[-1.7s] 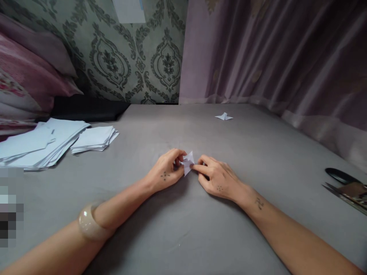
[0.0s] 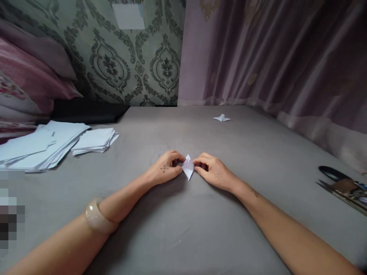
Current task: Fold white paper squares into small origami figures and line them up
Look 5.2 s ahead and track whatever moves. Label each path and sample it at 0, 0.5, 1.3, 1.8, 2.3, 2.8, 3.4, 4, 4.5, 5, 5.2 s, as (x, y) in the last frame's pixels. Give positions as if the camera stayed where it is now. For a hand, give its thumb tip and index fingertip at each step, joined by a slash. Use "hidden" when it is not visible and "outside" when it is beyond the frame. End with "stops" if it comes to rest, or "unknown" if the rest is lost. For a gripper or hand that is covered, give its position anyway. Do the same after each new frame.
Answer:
left hand: (179, 167)/(187, 164) (180, 164)/(185, 160) (190, 164)/(188, 167) stops
right hand: (197, 167)/(190, 166) (202, 162)/(195, 157) (200, 163)/(195, 159) (196, 162)/(193, 162) (190, 157)/(191, 164) (193, 159)/(192, 165) (190, 161)/(194, 166) (191, 163)/(199, 165) (192, 162)/(196, 165) (191, 162)/(196, 165) (192, 162)/(199, 164)

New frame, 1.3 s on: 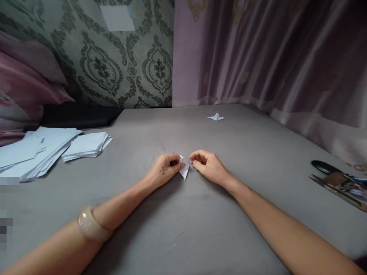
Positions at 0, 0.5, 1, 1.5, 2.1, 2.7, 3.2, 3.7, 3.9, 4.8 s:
right hand: (194, 163)/(189, 160) (190, 163)/(187, 163) (183, 158)/(185, 165) (186, 160)/(186, 165) (183, 162)/(188, 166) (185, 164)/(192, 165) (186, 163)/(190, 165) (185, 163)/(190, 165) (186, 163)/(193, 165) (194, 162)/(188, 161)

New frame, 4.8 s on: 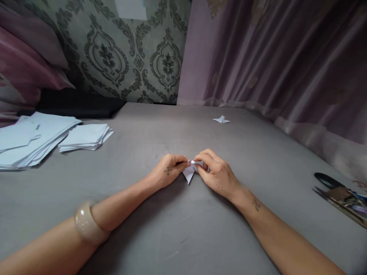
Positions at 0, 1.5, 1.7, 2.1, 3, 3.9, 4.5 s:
small white origami figure: (189, 171) (188, 170) (188, 170) (187, 170) (187, 168) (187, 161) (185, 164)
left hand: (191, 164)/(190, 171) (191, 165)/(192, 168) (191, 164)/(192, 168) (190, 162)/(191, 166) (184, 165)/(181, 168) (181, 161)/(180, 157) (184, 164)/(184, 158)
right hand: (200, 165)/(194, 163) (197, 166)/(195, 170) (197, 166)/(194, 169) (200, 166)/(197, 168) (200, 170)/(197, 172) (194, 169)/(195, 167) (192, 163)/(188, 163)

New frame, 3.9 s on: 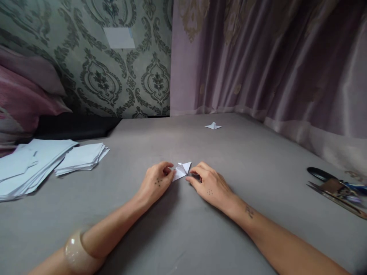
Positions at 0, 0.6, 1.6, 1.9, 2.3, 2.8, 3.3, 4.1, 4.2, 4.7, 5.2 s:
small white origami figure: (182, 170) (180, 174) (180, 178) (180, 179) (179, 178) (181, 178) (181, 177) stops
left hand: (175, 171)/(175, 167) (179, 174)/(179, 168) (180, 172)/(179, 178) (180, 173)/(181, 176) (180, 173)/(182, 175) (181, 174)/(183, 174) (182, 172)/(183, 175) stops
right hand: (188, 178)/(190, 176) (186, 171)/(183, 173) (178, 168)/(180, 175) (181, 170)/(182, 176) (180, 173)/(184, 175) (181, 172)/(187, 173) (183, 173)/(189, 176) (183, 172)/(191, 173) (184, 172)/(191, 173) (186, 172)/(192, 172) (184, 168)/(191, 168)

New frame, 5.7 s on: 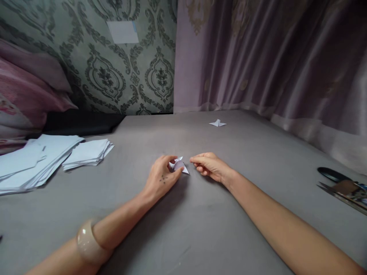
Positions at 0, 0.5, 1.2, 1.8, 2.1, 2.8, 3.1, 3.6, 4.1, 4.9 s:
small white origami figure: (179, 166) (179, 165) (183, 164) (182, 164) (185, 150) (198, 123) stops
left hand: (178, 167)/(177, 159) (168, 162)/(174, 161) (172, 166)/(175, 169) (172, 166)/(177, 167) (169, 161)/(173, 160) (173, 161)/(175, 164) (174, 161)/(175, 164) (173, 161)/(175, 165) (167, 159)/(170, 161) (130, 179)/(139, 175)
right hand: (190, 161)/(194, 162) (189, 170)/(188, 170) (194, 165)/(190, 167) (187, 167)/(187, 171) (193, 150)/(192, 153) (201, 124)/(199, 126) (196, 125)/(200, 125) (197, 125)/(200, 124) (194, 148)/(195, 145) (192, 166)/(188, 160)

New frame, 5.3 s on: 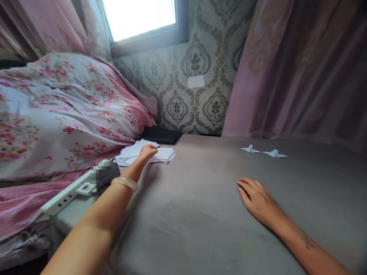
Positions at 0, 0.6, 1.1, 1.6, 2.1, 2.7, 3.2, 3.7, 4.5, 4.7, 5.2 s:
white paper square: (163, 154) (165, 154) (166, 154) (165, 154) (204, 152) (234, 191) (231, 187) (230, 186) (229, 186) (231, 186) (233, 187)
left hand: (158, 151)/(158, 149) (164, 161)/(165, 151) (164, 159)/(164, 152) (162, 155)/(162, 157) (194, 149)/(197, 148) (228, 187)/(229, 186) (219, 185)/(222, 174) (221, 189)/(221, 192) (219, 185)/(219, 184) (225, 193)/(237, 190) (230, 204)/(230, 188)
right hand: (240, 189)/(236, 183) (241, 188)/(236, 183) (241, 189)/(237, 183) (240, 189)/(236, 183) (243, 184)/(237, 180) (246, 186)/(245, 178) (251, 197)/(238, 184) (243, 196)/(241, 199) (244, 189)/(248, 196) (247, 192)/(237, 188) (240, 200)/(239, 186)

